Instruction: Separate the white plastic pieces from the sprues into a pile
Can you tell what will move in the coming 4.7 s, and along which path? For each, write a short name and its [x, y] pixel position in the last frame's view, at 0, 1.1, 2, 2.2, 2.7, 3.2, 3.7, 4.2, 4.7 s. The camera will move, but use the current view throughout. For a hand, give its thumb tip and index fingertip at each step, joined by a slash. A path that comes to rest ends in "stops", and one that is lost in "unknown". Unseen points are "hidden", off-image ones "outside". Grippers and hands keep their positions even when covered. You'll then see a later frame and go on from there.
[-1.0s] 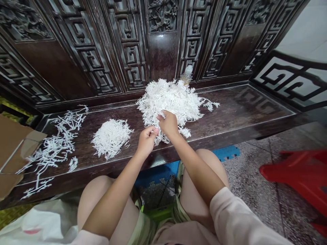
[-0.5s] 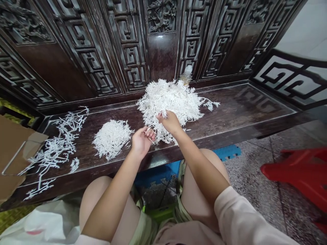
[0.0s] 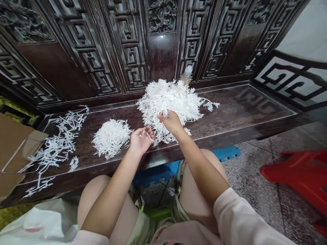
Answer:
white branching plastic sprue: [163, 131] [163, 134] [168, 127] [167, 128] [162, 132] [159, 136] [155, 138] [155, 137] [162, 133]
left hand: [147, 128]/[148, 128] [160, 130]/[159, 136] [97, 117]/[98, 121] [97, 120]/[100, 120] [129, 121]/[132, 120] [145, 125]/[144, 129] [150, 129]/[149, 124] [143, 125]/[144, 128] [103, 117]/[104, 118]
right hand: [159, 115]/[160, 118] [160, 115]/[160, 117] [169, 108]/[171, 111] [168, 109]/[170, 112] [159, 116]/[160, 119] [151, 125]/[150, 125] [149, 133]/[150, 136] [148, 131]/[150, 134] [157, 121]/[159, 128]

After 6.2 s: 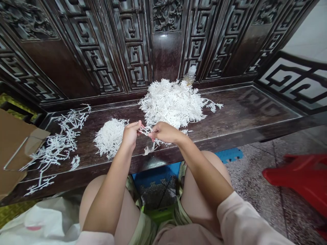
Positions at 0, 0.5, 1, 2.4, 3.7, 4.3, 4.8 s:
white branching plastic sprue: [155, 138] [162, 142] [161, 143] [161, 138] [157, 142] [156, 140] [150, 140]
left hand: [143, 120]/[143, 127] [138, 124]/[142, 123] [154, 127]/[155, 133] [156, 129]/[157, 132] [155, 128]/[154, 132] [147, 125]/[144, 127] [121, 121]/[117, 121]
right hand: [148, 136]/[153, 142] [159, 138]/[161, 144] [157, 139]/[160, 147] [156, 127]/[164, 133] [151, 136]/[148, 141] [153, 133]/[152, 140] [151, 136]/[151, 144]

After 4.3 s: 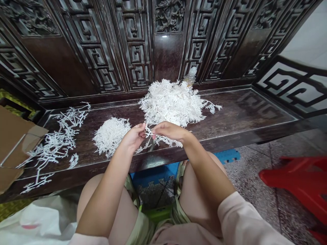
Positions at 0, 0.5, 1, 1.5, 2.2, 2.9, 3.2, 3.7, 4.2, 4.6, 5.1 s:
white branching plastic sprue: [156, 139] [151, 139] [156, 140] [156, 140] [158, 141] [158, 138] [157, 138] [158, 138] [164, 135] [162, 134] [161, 134]
left hand: [148, 124]/[145, 126] [122, 119]/[118, 119] [135, 122]/[136, 123] [137, 123]/[141, 121] [158, 135]/[159, 131] [151, 123]/[151, 126] [150, 122]/[151, 126] [153, 124]/[149, 129] [106, 115]/[105, 120] [103, 123]/[105, 123] [105, 117]/[109, 116]
right hand: [154, 132]/[153, 139] [152, 135]/[151, 143] [152, 131]/[150, 139] [149, 135]/[147, 136] [153, 138]/[152, 142] unknown

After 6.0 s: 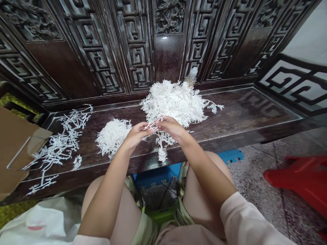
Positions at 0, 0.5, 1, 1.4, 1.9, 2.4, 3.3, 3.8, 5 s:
white branching plastic sprue: [162, 137] [158, 135] [160, 136] [157, 137] [155, 143] [156, 143] [156, 144] [161, 145] [164, 140]
left hand: [156, 130]/[155, 126] [151, 123]/[149, 121] [153, 126]/[152, 128] [152, 127]/[150, 129] [153, 128]/[150, 119] [153, 130]/[153, 120] [151, 127]/[149, 135] [151, 125]/[146, 136] [143, 121]/[147, 126]
right hand: [155, 123]/[156, 122] [158, 120]/[159, 119] [160, 117]/[161, 114] [153, 124]/[154, 129] [153, 126]/[154, 132] [154, 127]/[155, 131] [153, 127]/[155, 132] [153, 128]/[154, 132] [158, 122]/[160, 126]

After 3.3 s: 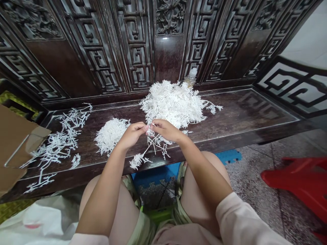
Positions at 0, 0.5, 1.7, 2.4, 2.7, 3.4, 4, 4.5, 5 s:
white branching plastic sprue: [154, 143] [159, 145] [162, 140] [160, 141] [162, 142] [160, 138] [159, 138] [156, 136] [156, 131]
small white plastic leaf pieces: hidden hidden [142, 124] [153, 127] [154, 128] [142, 122] [120, 119] [109, 122] hidden
left hand: [150, 126]/[147, 135] [149, 125]/[144, 135] [142, 120]/[146, 125] [157, 127]/[156, 133] [157, 128]/[153, 135] [145, 120]/[145, 128] [123, 118]/[122, 124] [113, 121]/[107, 122] [136, 124]/[136, 122]
right hand: [152, 127]/[154, 131] [151, 127]/[152, 132] [156, 122]/[159, 126] [155, 125]/[157, 127] [156, 124]/[158, 125] [156, 121]/[158, 122] [156, 120]/[157, 123] [158, 120]/[159, 122] [165, 112]/[165, 115]

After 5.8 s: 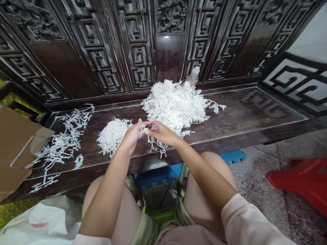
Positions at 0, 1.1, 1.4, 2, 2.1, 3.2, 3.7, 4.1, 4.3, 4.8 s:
white branching plastic sprue: [156, 140] [161, 144] [162, 145] [163, 145] [163, 145] [162, 144] [160, 147] [160, 147] [157, 145] [161, 144]
right hand: [146, 132]/[145, 125] [152, 129]/[160, 132] [152, 129]/[155, 134] [155, 128]/[156, 132] [155, 128]/[156, 133] [154, 127]/[157, 132] [155, 130]/[161, 133] [155, 131]/[162, 134] [156, 130]/[163, 132] [159, 131]/[167, 133]

